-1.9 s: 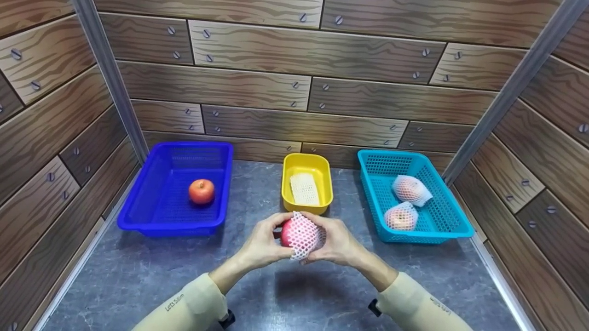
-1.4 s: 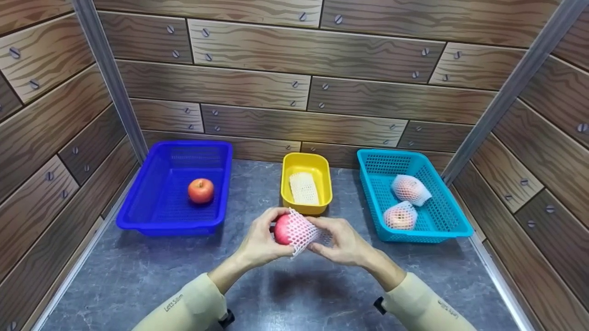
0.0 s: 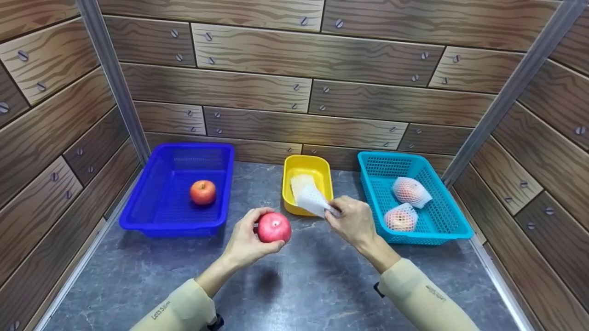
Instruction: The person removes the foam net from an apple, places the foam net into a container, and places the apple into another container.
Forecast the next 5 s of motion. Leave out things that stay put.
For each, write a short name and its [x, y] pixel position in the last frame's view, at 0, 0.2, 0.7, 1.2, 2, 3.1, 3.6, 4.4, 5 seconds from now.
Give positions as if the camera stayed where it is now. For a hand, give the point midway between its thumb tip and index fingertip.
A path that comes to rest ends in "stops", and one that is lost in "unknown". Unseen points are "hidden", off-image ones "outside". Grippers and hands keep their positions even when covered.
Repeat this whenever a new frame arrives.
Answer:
pinkish-red apple: [274, 229] [275, 229] [275, 229] [275, 228] [274, 229] [273, 230] [273, 229] [250, 219] [225, 202]
white foam net: [313, 200] [314, 191] [313, 174] [315, 175] [308, 183] [311, 189] stops
left hand: [288, 230] [289, 231] [290, 231] [288, 229] [288, 231] [288, 232] [286, 230] [263, 220] [239, 202]
right hand: [334, 212] [334, 204] [328, 187] [325, 187] [312, 197] [357, 202] [386, 219] [392, 229] [391, 229]

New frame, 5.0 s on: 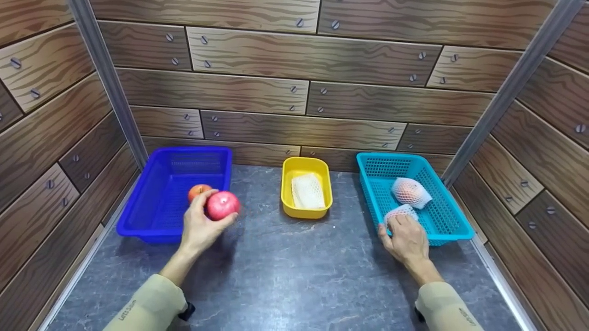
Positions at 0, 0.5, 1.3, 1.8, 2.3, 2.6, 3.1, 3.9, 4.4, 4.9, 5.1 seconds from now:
pinkish-red apple: [223, 206] [201, 199] [203, 209] [205, 213] stops
left hand: [237, 206] [214, 200] [215, 213] [217, 217] [213, 212] [219, 211] [226, 221] [225, 228] stops
right hand: [392, 230] [392, 231] [392, 231] [391, 231] [392, 231] [392, 231] [392, 231] [391, 231] [394, 227] [404, 207] [401, 212]

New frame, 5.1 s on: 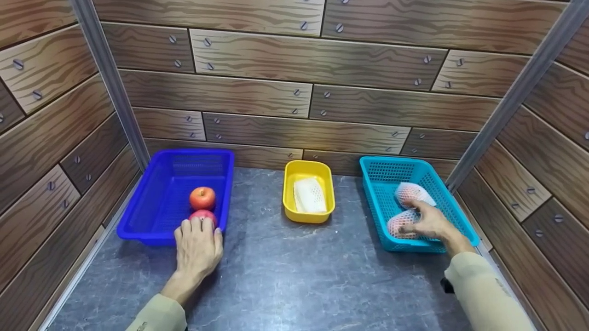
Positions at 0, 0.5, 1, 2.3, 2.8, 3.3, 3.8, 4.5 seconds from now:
red-yellow apple: [402, 225] [400, 226] [400, 224] [389, 212] [352, 233] [319, 251] [309, 259] [310, 259]
white foam net: [403, 224] [400, 225] [400, 223] [385, 214] [348, 235] [315, 253] [306, 260] [306, 259]
right hand: [404, 218] [405, 230] [403, 226] [390, 211] [355, 230] [323, 249] [316, 259] [316, 262]

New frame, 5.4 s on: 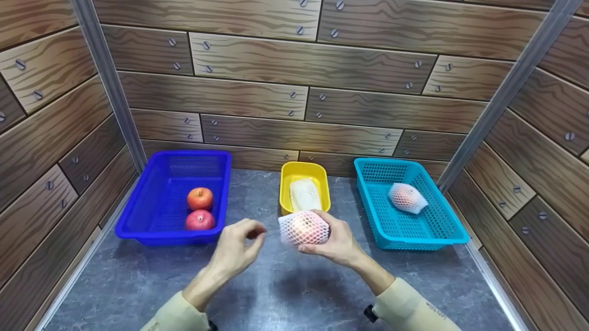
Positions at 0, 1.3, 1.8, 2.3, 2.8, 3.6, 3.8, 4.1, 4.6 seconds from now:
red-yellow apple: [308, 229] [308, 233] [298, 238] [291, 239] [285, 240] [289, 242] [285, 241] [282, 242] [278, 243]
left hand: [273, 236] [305, 239] [310, 240] [305, 244] [303, 244] [303, 247] [301, 245] [298, 245] [293, 247]
right hand: [310, 233] [307, 238] [303, 245] [309, 241] [310, 242] [315, 239] [317, 238] [320, 237] [322, 234]

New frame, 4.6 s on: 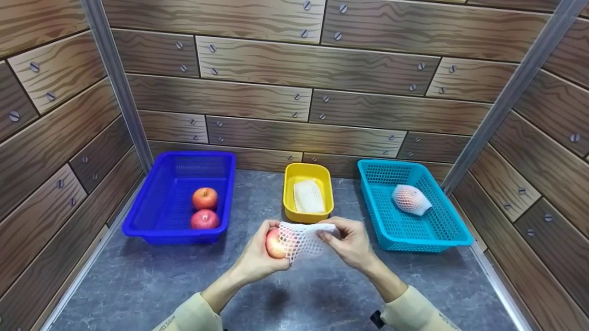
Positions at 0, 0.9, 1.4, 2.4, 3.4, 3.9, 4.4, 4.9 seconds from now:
red-yellow apple: [282, 243] [273, 243] [271, 243] [268, 242] [265, 242] [262, 242] stops
white foam net: [306, 239] [319, 225] [315, 217] [309, 196] [306, 164] [297, 175] [295, 186] [296, 186]
left hand: [296, 247] [287, 246] [286, 245] [283, 245] [278, 245] [275, 244] stops
right hand: [325, 233] [336, 222] [334, 216] [327, 202] [320, 174] [307, 187] [303, 206] [298, 206]

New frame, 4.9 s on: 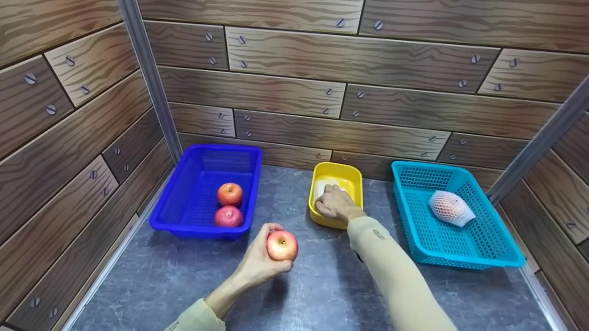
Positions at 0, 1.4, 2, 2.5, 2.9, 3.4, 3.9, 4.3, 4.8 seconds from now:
red-yellow apple: [283, 246] [292, 248] [293, 247] [294, 247] [291, 245] [287, 241] [270, 217] [249, 200] [220, 185]
left hand: [296, 249] [307, 252] [309, 250] [309, 251] [307, 249] [303, 244] [286, 221] [265, 203] [236, 187]
right hand: [325, 207] [360, 202] [395, 211] [425, 229] [436, 246] [435, 253] stops

